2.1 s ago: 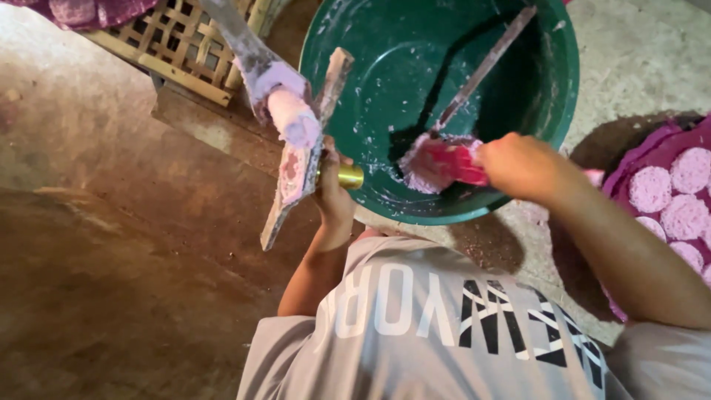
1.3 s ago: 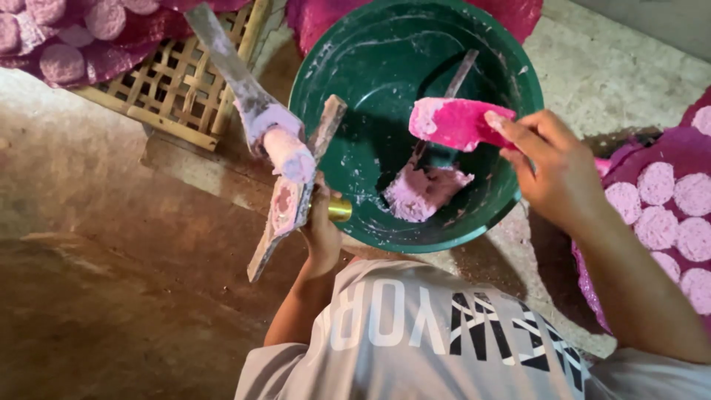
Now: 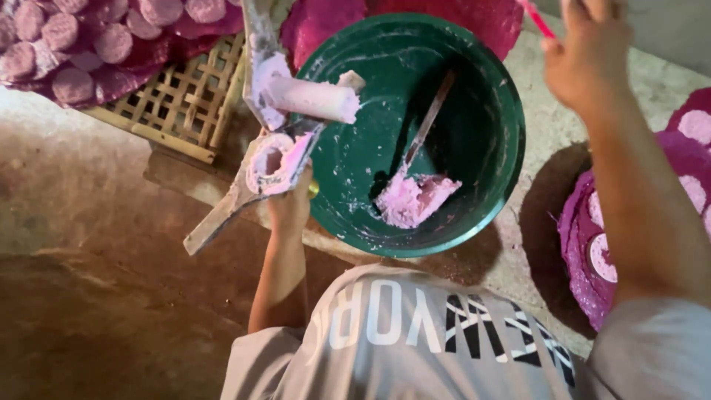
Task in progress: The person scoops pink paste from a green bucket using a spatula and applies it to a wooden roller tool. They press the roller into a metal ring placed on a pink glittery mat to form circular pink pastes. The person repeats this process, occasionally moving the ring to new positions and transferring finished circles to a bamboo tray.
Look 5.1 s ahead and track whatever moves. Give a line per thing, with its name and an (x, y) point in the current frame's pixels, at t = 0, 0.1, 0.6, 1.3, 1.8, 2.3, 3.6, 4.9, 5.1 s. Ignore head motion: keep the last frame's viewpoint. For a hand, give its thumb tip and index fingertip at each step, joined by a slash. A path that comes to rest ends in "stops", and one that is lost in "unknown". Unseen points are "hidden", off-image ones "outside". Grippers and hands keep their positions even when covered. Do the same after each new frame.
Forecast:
wooden press with brass tube: (276, 150) (285, 161) (313, 176) (346, 175) (347, 171) (376, 174) (344, 130) (343, 124) (317, 119)
pink plastic spatula: (538, 20) (496, 26) (505, 50) stops
long flat metal scraper: (429, 120) (429, 120) (456, 162) (446, 175) (441, 218) (466, 186) (437, 214) (424, 186) (439, 185)
left hand: (307, 167)/(301, 158) (316, 174)/(311, 164) (337, 187)/(325, 170) (378, 177)/(356, 146) (385, 169)/(353, 129) (382, 187)/(373, 133) (361, 145)/(333, 104) (367, 140)/(334, 97) (346, 133)/(306, 88)
right hand: (553, 43)/(562, 13) (477, 100)/(453, 91) (502, 167)/(495, 164) (471, 196)/(460, 185) (478, 231)/(461, 220) (493, 181)/(475, 162) (461, 218)/(445, 190) (447, 208)/(424, 201) (471, 209)/(454, 185)

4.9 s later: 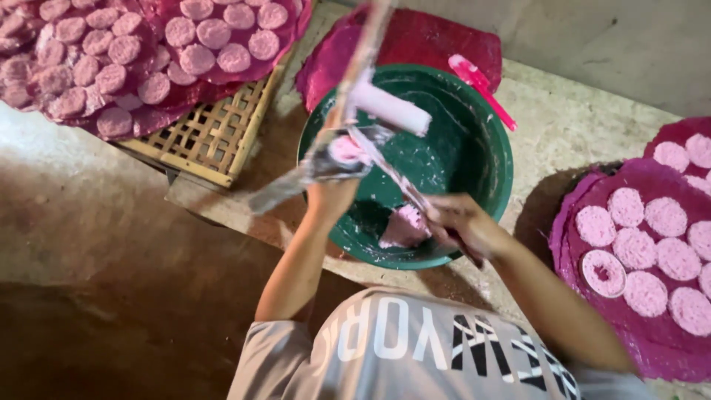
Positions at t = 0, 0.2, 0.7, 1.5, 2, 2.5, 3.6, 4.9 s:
wooden press with brass tube: (344, 139) (323, 134) (350, 139) (356, 157) (281, 134) (524, 248) (709, 285) (676, 267)
long flat metal scraper: (411, 194) (423, 192) (407, 175) (438, 193) (464, 208) (474, 197) stops
left hand: (364, 153)/(338, 117) (346, 146)/(316, 108) (357, 153)/(337, 124) (364, 164)/(328, 114) (305, 146)/(300, 137) (469, 269)/(487, 250) (614, 192)/(681, 184) (559, 262)/(591, 257)
right hand: (431, 217)/(412, 213) (452, 219)/(438, 198) (430, 205)/(421, 177) (470, 205)/(449, 189) (492, 232)/(471, 191) (643, 220)/(574, 166) outside/(655, 341) outside/(648, 291)

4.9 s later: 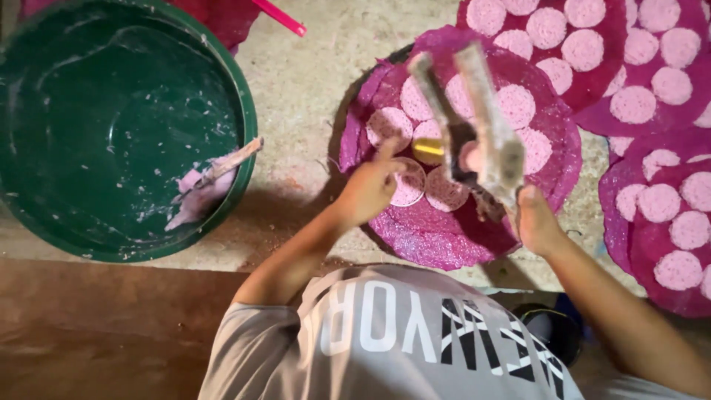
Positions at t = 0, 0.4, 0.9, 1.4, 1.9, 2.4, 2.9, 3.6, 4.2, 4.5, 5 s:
wooden press with brass tube: (475, 153) (545, 218) (574, 219) (566, 210) (565, 211) (523, 119) outside outside stops
ring mold: (403, 182) (403, 182) (403, 182) (403, 182) (396, 176) (315, 167) (307, 200) (296, 203) stops
magenta mesh mat with pink discs: (461, 139) (461, 139) (461, 139) (461, 139) (461, 139) (461, 139) (461, 139) (457, 130) (439, 128) (427, 130) (549, 160)
left hand: (394, 174)/(414, 162) (389, 180)/(398, 174) (368, 195)/(389, 167) (374, 199)/(389, 171) (407, 200)/(377, 140) (339, 191)/(280, 145) (320, 214)/(301, 177) (375, 185)/(376, 155) (353, 147)/(335, 126) (353, 135)/(346, 136) (490, 105)/(483, 99)
right hand: (533, 188)/(483, 172) (563, 282)/(509, 221) (588, 277)/(529, 216) (580, 273)/(525, 211) (575, 271)/(526, 214) (525, 184)/(481, 155) (293, 36)/(332, 14) (573, 82)/(574, 72) (534, 87)/(542, 83) (525, 85)/(530, 78) outside

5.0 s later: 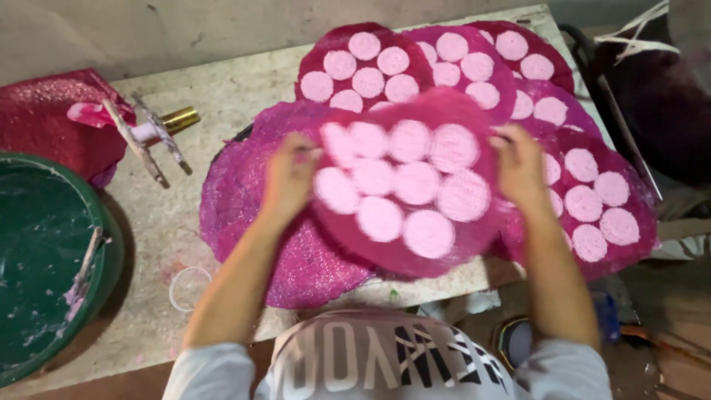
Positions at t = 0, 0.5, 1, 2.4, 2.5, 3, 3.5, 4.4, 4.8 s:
wooden press with brass tube: (146, 132) (146, 132) (146, 132) (273, 223) (275, 222) (253, 207) (258, 194) (266, 195) (265, 197)
magenta mesh mat with pink discs: (405, 183) (490, 163) (497, 168) stops
left hand: (316, 156)/(311, 154) (442, 108)/(441, 103) (219, 227)/(208, 210) (154, 183)/(211, 156) (153, 184)/(200, 160) (151, 188)/(171, 183) (169, 169)/(188, 168) (183, 168)/(199, 169) (239, 218)/(230, 190)
right hand: (491, 136)/(489, 130) (580, 166)/(581, 160) (400, 165)/(402, 150) (326, 208)/(321, 241) (326, 208)/(328, 245) (281, 198)/(318, 236) (282, 192)/(305, 211) (290, 190)/(321, 220) (312, 210)/(308, 228)

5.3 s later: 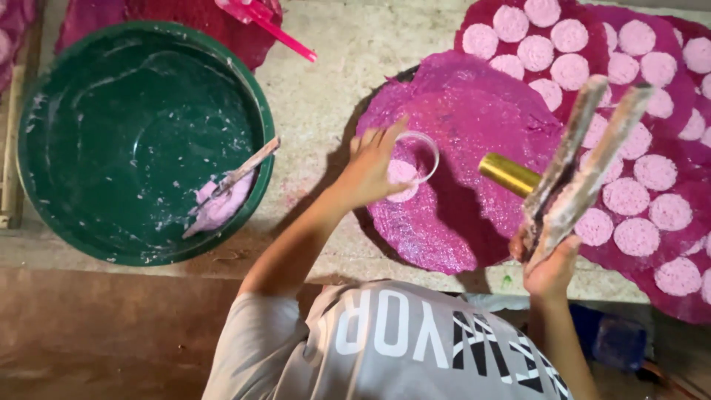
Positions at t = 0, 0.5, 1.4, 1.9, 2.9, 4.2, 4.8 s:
wooden press with brass tube: (561, 189) (451, 309) (201, 250) (50, 250) (97, 256) (78, 249) (75, 247)
long flat metal scraper: (244, 169) (244, 169) (248, 176) (250, 180) hidden (251, 190) (252, 214)
ring mold: (412, 158) (438, 140) stops
left hand: (412, 188)/(404, 115) (438, 333)/(470, 314) (171, 307)/(202, 279) (90, 245)/(79, 235) (115, 250)/(86, 237) (90, 239)/(31, 223) (82, 238)/(36, 224)
right hand: (585, 243)/(534, 212) (511, 292)/(518, 263) (269, 175)/(233, 169) (225, 201)/(214, 190) (239, 243)/(230, 236) (264, 194)/(261, 187) (222, 237)/(241, 225)

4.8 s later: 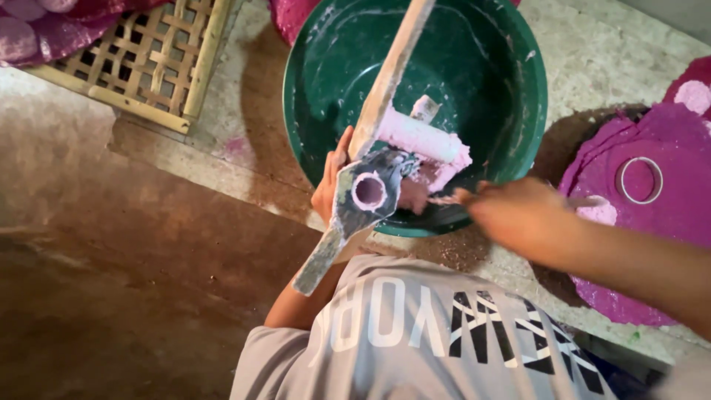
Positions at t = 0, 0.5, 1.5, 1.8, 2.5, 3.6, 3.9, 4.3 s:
wooden press with brass tube: (371, 172) (363, 167) (419, 169) (377, 142) (428, 173) (389, 156) (420, 162) (371, 120)
long flat metal scraper: (500, 201) (472, 218) (578, 233) (603, 208) (579, 215) (579, 191) (603, 228) (539, 182)
left hand: (375, 166)/(354, 139) (380, 165)/(342, 124) (419, 211)/(428, 134) (411, 174)/(418, 132) (425, 189)/(437, 124) (402, 176)/(409, 120) (440, 185)/(448, 119) (400, 117)/(398, 84)
right hand: (468, 212)/(477, 206) (498, 230)/(471, 217) (512, 229)/(505, 208) (653, 260)/(611, 206) (595, 244)/(572, 208) (659, 259)/(596, 195) (514, 223)/(498, 182) (587, 215)/(562, 166)

